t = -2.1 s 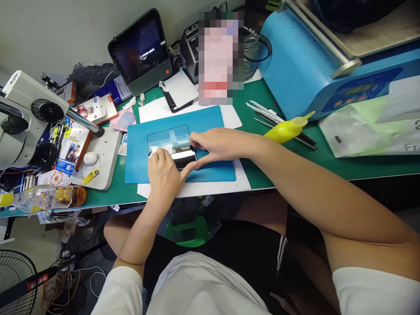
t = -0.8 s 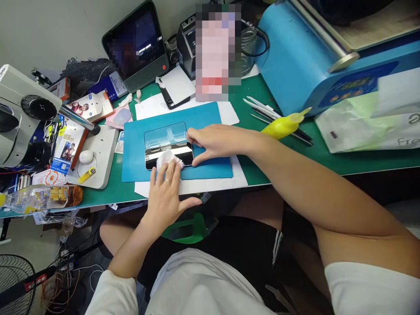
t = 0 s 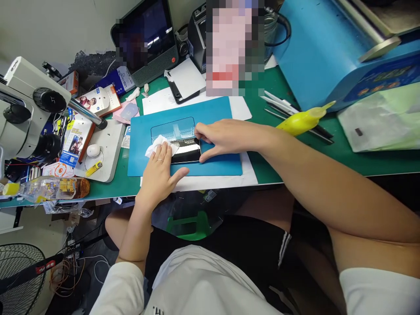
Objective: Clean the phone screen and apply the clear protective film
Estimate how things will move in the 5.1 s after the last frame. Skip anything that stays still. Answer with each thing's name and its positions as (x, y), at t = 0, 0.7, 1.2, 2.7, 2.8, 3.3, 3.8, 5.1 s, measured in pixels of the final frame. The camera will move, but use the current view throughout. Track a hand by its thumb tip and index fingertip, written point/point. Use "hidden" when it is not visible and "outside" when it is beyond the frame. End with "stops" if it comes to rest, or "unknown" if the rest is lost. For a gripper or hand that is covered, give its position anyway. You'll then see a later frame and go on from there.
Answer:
white cleaning wipe: (161, 146) (179, 153) (150, 148) (172, 156) (165, 155) (151, 157) (153, 148) (151, 159)
left hand: (186, 167)/(172, 145) (209, 188)/(195, 156) (162, 166)/(155, 146) (209, 186)/(185, 155) (197, 182)/(176, 155) (169, 175)/(157, 155) (172, 160)/(159, 146) (169, 173)/(155, 156)
right hand: (197, 161)/(200, 141) (197, 160)/(200, 142) (194, 160)/(194, 138) (195, 162)/(195, 139) (195, 163)/(196, 139) (196, 164)/(199, 140) (191, 163)/(197, 141) (184, 139)/(200, 140)

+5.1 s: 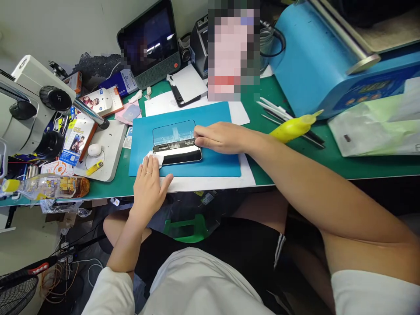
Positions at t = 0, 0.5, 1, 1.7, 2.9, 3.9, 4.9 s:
white cleaning wipe: (153, 159) (155, 155) (159, 147) hidden (155, 165) hidden (156, 163)
left hand: (170, 173)/(156, 157) (174, 165)/(157, 150) (162, 153)/(163, 145) (200, 154)/(202, 151) (148, 173)/(157, 164) (149, 157)/(156, 146) (149, 172)/(156, 164)
right hand: (187, 140)/(201, 142) (187, 140)/(201, 142) (195, 135)/(202, 140) (198, 137)/(205, 141) (196, 141)/(206, 145) stops

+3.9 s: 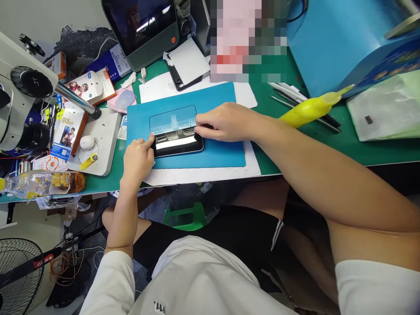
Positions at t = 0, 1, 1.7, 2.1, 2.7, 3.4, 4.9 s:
white cleaning wipe: hidden (153, 155) (154, 148) (154, 143) (179, 139) (156, 154) (152, 147)
left hand: (145, 148)/(153, 137) (145, 165)/(153, 155) (149, 146)/(158, 133) (146, 139)/(149, 127) (182, 162)/(185, 151) (154, 154)/(158, 155) (142, 147)/(141, 137)
right hand: (196, 130)/(207, 133) (197, 130)/(207, 133) (195, 129)/(207, 131) (193, 122)/(202, 126) (197, 130)/(206, 134) stops

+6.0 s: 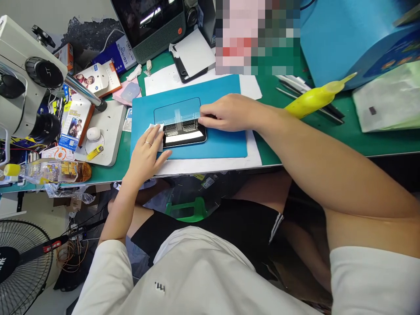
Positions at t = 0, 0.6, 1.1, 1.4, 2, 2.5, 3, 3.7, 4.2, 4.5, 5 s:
white cleaning wipe: (154, 131) (156, 132) (180, 124) (187, 123) (150, 136) (155, 135) (158, 135) (156, 134) (157, 136) (154, 135) (158, 133)
left hand: (170, 153)/(166, 131) (182, 159)/(169, 126) (221, 158)/(197, 121) (231, 160)/(207, 121) (179, 159)/(163, 131) (177, 153)/(169, 131) (180, 152)/(171, 133) (169, 148)/(167, 131) (169, 153)/(168, 134) (163, 154)/(165, 134) (169, 152)/(171, 131)
right hand: (198, 121)/(203, 125) (199, 145)/(191, 120) (199, 143)/(189, 115) (200, 142)/(188, 112) (198, 145)/(187, 113) (198, 144)/(187, 114) (198, 144)/(188, 115) (197, 145)/(188, 114) (197, 145)/(185, 114) stops

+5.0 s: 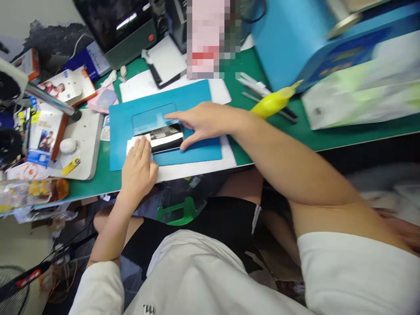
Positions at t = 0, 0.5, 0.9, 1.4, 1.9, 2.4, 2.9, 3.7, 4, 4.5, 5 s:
white cleaning wipe: (137, 144) (163, 133) (143, 138) (140, 151) (165, 140) (137, 147) (161, 134) (133, 153) (130, 149) (142, 139) (163, 132)
left hand: (150, 162)/(150, 140) (191, 153)/(182, 127) (179, 153)/(158, 129) (174, 169)/(155, 143) (203, 166)/(182, 136) (164, 160)/(148, 142) (191, 149)/(178, 129) (156, 168)/(145, 149) (154, 157)/(142, 141) (175, 149)/(157, 131) (203, 153)/(181, 127)

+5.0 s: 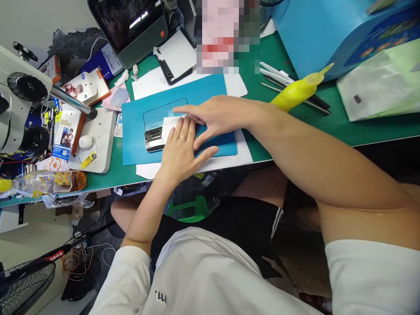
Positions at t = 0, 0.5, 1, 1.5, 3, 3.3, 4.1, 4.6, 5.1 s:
white cleaning wipe: (175, 126) (165, 144) (145, 138) (161, 130) (168, 134) (180, 130) (186, 135) (145, 142) (163, 139)
left hand: (217, 147)/(194, 120) (200, 171)/(181, 141) (167, 157)/(154, 135) (199, 154)/(174, 125) (200, 157)/(181, 131) (215, 153)/(190, 127) (227, 160)/(197, 130) (171, 151)/(152, 133) (202, 162)/(177, 133)
right hand: (188, 146)/(172, 112) (182, 127)/(174, 113) (180, 128)/(173, 114) (182, 125)/(173, 113) (184, 124)/(173, 109) (184, 123)/(174, 110) (181, 125)/(172, 112) (186, 147)/(173, 119) (188, 147)/(174, 119)

